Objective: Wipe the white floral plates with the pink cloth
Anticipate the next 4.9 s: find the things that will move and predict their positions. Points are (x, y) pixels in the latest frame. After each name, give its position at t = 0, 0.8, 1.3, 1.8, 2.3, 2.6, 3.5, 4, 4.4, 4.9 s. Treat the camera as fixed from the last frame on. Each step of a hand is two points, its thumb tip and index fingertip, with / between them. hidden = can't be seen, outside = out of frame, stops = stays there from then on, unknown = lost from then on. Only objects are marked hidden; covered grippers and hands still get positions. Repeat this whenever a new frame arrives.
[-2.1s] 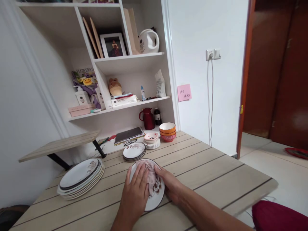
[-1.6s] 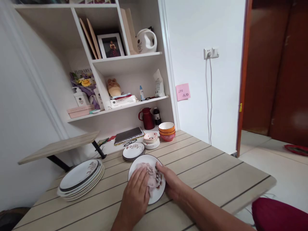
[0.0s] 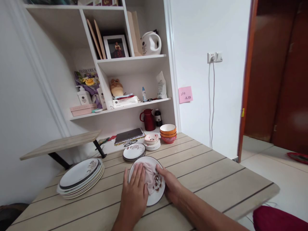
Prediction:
white floral plate: (147, 181) (147, 185) (150, 182) (146, 186) (151, 174) (151, 177) (149, 185) (149, 187) (140, 182) (151, 191)
pink cloth: (148, 176) (153, 182) (146, 174) (151, 179) (154, 179) (149, 178) (143, 190) (142, 194) (135, 190) (147, 171)
left hand: (143, 184)/(147, 170) (147, 189)/(154, 174) (141, 184)/(145, 171) (153, 191)/(150, 171) (151, 190)/(156, 177) (147, 188)/(149, 173) (131, 179)/(146, 176) (132, 180)/(148, 176) (128, 179)/(143, 173) (138, 178)/(151, 174)
right hand: (156, 165)/(151, 165) (155, 167)/(148, 165) (157, 166)/(151, 166) (155, 166)/(147, 168) (161, 162)/(150, 167) (159, 163)/(150, 168) (154, 169)/(147, 175) (154, 169)/(154, 166) (147, 191)/(141, 180) (154, 176)/(148, 171)

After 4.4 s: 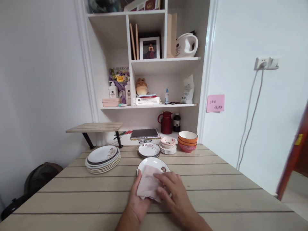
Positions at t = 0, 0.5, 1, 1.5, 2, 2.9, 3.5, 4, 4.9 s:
white floral plate: (154, 178) (164, 190) (161, 184) (151, 176) (159, 184) (156, 179) (155, 180) (161, 186) (150, 178)
pink cloth: (149, 184) (162, 170) (151, 188) (153, 187) (161, 175) (150, 191) (159, 178) (162, 175) (150, 180)
left hand: (143, 172)/(157, 171) (152, 174)/(165, 174) (150, 175)/(163, 175) (144, 172)/(153, 170) (149, 174)/(160, 171) (146, 173)/(158, 171) (146, 174)/(156, 169) (152, 177)/(160, 171) (146, 175)/(149, 168)
right hand: (160, 188)/(155, 176) (169, 177)/(163, 170) (159, 193)/(152, 186) (160, 191)/(158, 188) (169, 177)/(164, 169) (159, 192)/(152, 184) (168, 183)/(162, 170) (170, 180)/(163, 167) (168, 180)/(169, 162)

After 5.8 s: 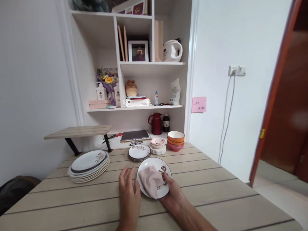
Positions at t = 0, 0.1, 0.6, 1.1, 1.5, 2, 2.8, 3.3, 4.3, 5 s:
white floral plate: (154, 178) (154, 178) (147, 192) (152, 179) (152, 179) (147, 187) (150, 187) (152, 180) (150, 181) (158, 174)
pink cloth: (151, 180) (151, 181) (146, 178) (161, 186) (153, 177) (156, 182) (148, 174) (157, 183) (157, 179) (149, 175)
left hand: (137, 179)/(136, 169) (142, 181)/(142, 172) (145, 181)/(143, 173) (156, 189)/(164, 183) (147, 186)/(153, 174) (150, 185)/(154, 170) (141, 183)/(145, 170) (147, 187)/(154, 173) (158, 190)/(160, 177) (152, 186)/(157, 176)
right hand: (161, 172)/(155, 171) (162, 170)/(153, 170) (156, 173)/(146, 177) (164, 167)/(152, 172) (165, 166)/(151, 168) (160, 170)/(148, 174) (160, 170)/(148, 172) (164, 168)/(151, 169) (164, 168)/(151, 170) (170, 164)/(157, 163)

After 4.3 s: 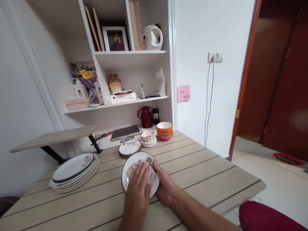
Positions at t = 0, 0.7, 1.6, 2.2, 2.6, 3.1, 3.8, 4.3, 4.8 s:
white floral plate: (141, 176) (148, 167) (143, 176) (135, 178) (133, 179) (131, 179) (139, 182) (138, 178) (135, 180)
pink cloth: (147, 173) (139, 170) (150, 177) (138, 181) (133, 183) (125, 167) (123, 170) (131, 196) (132, 168)
left hand: (148, 183)/(150, 170) (142, 181)/(147, 170) (147, 183)/(150, 169) (125, 175)/(134, 170) (123, 175)/(135, 170) (123, 175)/(131, 168) (120, 174)/(133, 167) (119, 175)/(138, 170) (120, 175)/(132, 167)
right hand: (153, 160)/(140, 165) (159, 155)/(147, 157) (154, 160)/(143, 166) (144, 161)/(142, 161) (140, 189)/(131, 175) (132, 172)/(126, 166) (126, 174)/(122, 171) (136, 196)/(133, 195) (139, 171)/(133, 169)

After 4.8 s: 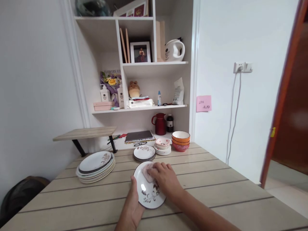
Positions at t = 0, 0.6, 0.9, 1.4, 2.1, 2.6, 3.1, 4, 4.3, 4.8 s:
white floral plate: (150, 185) (152, 185) (149, 184) (151, 183) (148, 183) (142, 181) (151, 185) (142, 181) (141, 180) (150, 185)
pink cloth: (148, 172) (141, 181) (148, 169) (141, 189) (146, 168) (146, 182) (150, 166) (149, 173) (144, 180) (151, 167)
left hand: (136, 176)/(147, 171) (133, 176)/(147, 172) (134, 176)/(146, 172) (131, 176)/(148, 172) (141, 176)/(146, 173) (136, 178)/(142, 173) (136, 176)/(147, 172) (128, 177)/(139, 170) (125, 177)/(139, 170) (134, 176)/(146, 171)
right hand: (155, 176)/(149, 173) (143, 181)/(140, 178) (154, 173)/(150, 169) (146, 195)/(141, 189) (151, 176)/(146, 169) (150, 188)/(149, 183) (154, 174)/(151, 167) (153, 180)/(151, 174) (147, 187)/(144, 178) (153, 172)/(151, 163)

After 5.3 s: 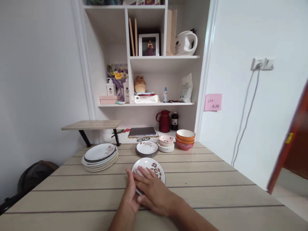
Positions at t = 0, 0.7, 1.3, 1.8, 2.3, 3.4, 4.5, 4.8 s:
white floral plate: (148, 178) (151, 179) (144, 174) (148, 175) (148, 175) (152, 167) (158, 174) (149, 167)
pink cloth: (140, 175) (148, 164) (148, 173) (170, 154) (166, 167) (170, 162) (150, 164) (159, 154)
left hand: (133, 170)/(148, 169) (140, 169)/(148, 166) (131, 168)/(142, 164) (142, 169)/(145, 168) (140, 169)/(145, 166) (153, 180)/(151, 171) (155, 179)/(155, 167) (146, 171)/(145, 162)
right hand: (139, 199)/(132, 181) (151, 171)/(145, 163) (152, 183)/(142, 176) (168, 156)/(168, 148) (161, 164)/(158, 156) (171, 153)/(167, 155) (151, 170)/(143, 161) (163, 159)/(158, 150)

